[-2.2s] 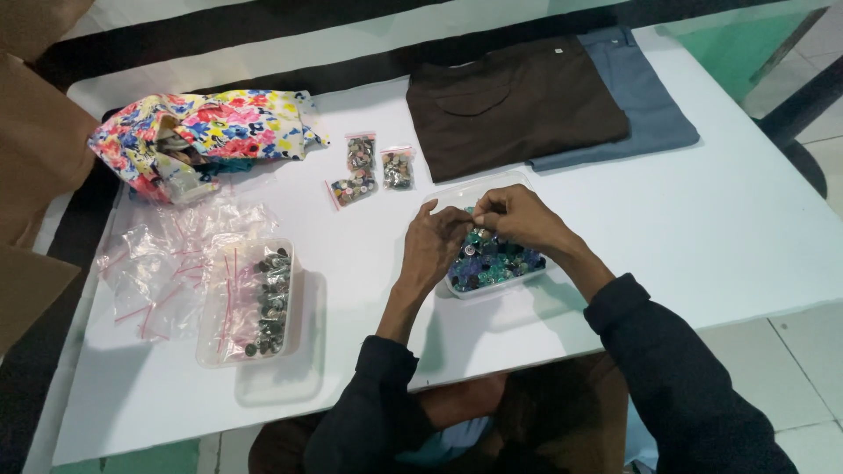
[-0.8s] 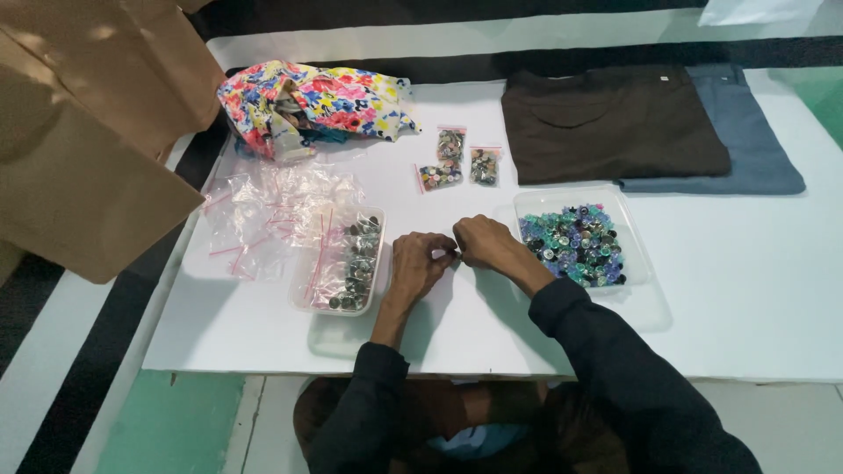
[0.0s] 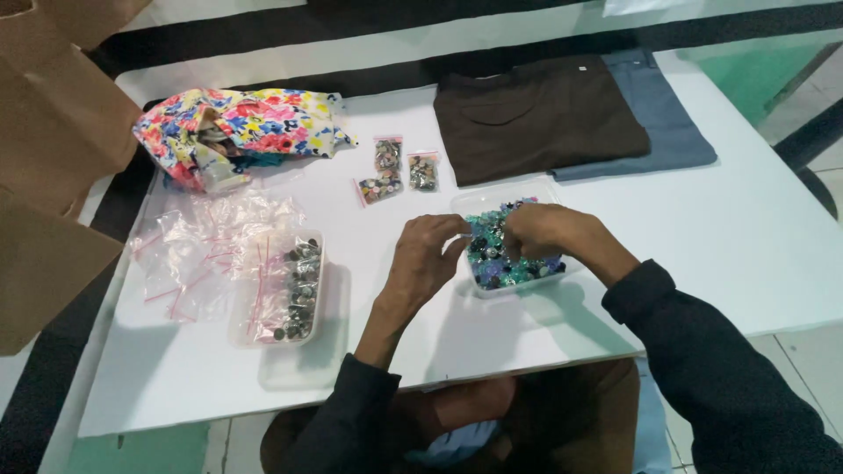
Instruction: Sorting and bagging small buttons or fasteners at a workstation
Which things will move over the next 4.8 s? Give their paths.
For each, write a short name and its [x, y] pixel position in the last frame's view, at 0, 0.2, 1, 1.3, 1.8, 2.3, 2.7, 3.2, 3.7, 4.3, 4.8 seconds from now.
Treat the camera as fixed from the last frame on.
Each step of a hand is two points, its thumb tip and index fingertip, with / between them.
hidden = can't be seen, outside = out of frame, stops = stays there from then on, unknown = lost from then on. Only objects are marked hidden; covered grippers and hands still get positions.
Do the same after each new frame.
small black button: hidden hidden hidden hidden hidden hidden hidden [504, 210] [454, 234] [401, 276] [399, 274]
small black button: hidden hidden hidden hidden hidden hidden hidden [511, 212] [459, 234] [416, 274] [416, 270]
left hand: [465, 241]/[469, 232] [487, 249]/[499, 249] [484, 247]/[491, 249] [482, 243]/[497, 235] [503, 238]/[503, 220] [493, 231]/[505, 224] [499, 221]/[509, 211] [504, 219]/[511, 208] [449, 238]/[454, 227] [396, 279]/[399, 275] [398, 283]/[390, 266]
right hand: [523, 254]/[515, 258] [520, 279]/[515, 269] [529, 236]/[526, 229] [524, 257]/[517, 247] [512, 231]/[505, 234] [525, 258]/[524, 253] [520, 235]/[511, 229] [515, 219]/[507, 210] [467, 235]/[454, 225] [422, 277]/[416, 274] [418, 277]/[412, 268]

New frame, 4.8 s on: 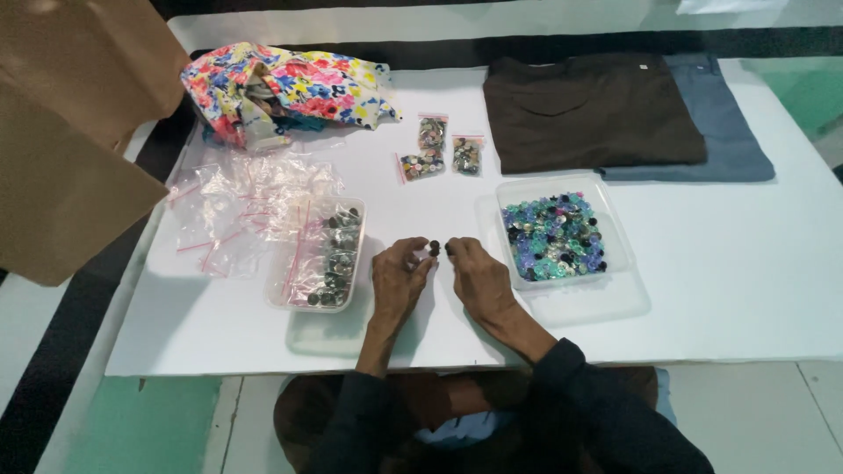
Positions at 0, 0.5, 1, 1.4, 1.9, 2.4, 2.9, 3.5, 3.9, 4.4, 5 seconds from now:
left hand: [433, 261]/[426, 243] [533, 245]/[536, 249] [524, 236]/[542, 220] [516, 239]/[524, 233] [529, 234]/[543, 228] [527, 255]/[526, 249] [521, 232]/[522, 234] [526, 235]/[536, 228] [531, 226]/[540, 209] [518, 235]/[521, 237] [542, 230]/[548, 226]
right hand: [454, 258]/[449, 248] [574, 263]/[551, 267] [560, 232]/[551, 226] [567, 235]/[560, 229] [561, 252]/[548, 250] [566, 257]/[564, 246] [555, 251]/[557, 245] [563, 230]/[557, 230] [542, 256]/[541, 249] [553, 234]/[545, 225] [550, 235]/[545, 226]

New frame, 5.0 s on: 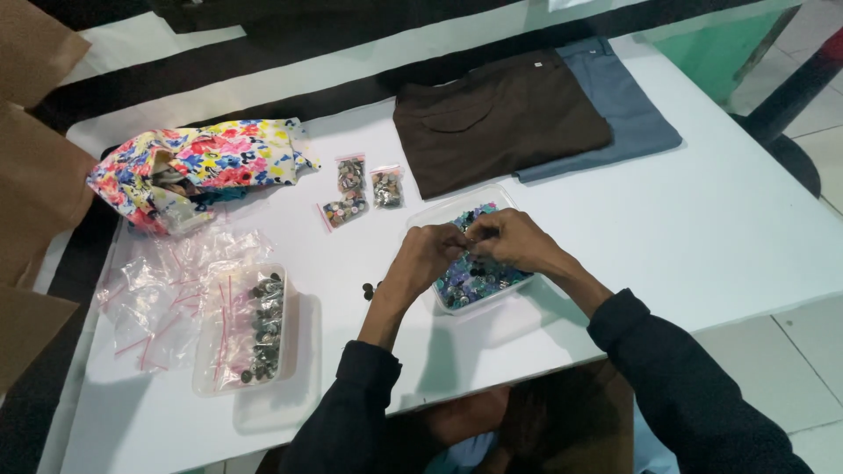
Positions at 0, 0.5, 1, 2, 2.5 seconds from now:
left hand: [463, 251]/[468, 245] [453, 248]/[464, 240] [454, 235]/[455, 220] [444, 237]/[445, 220] [440, 246]/[438, 234]
right hand: [471, 254]/[466, 246] [479, 231]/[469, 219] [474, 255]/[457, 256] [450, 286]/[451, 281] [456, 243]/[445, 238]

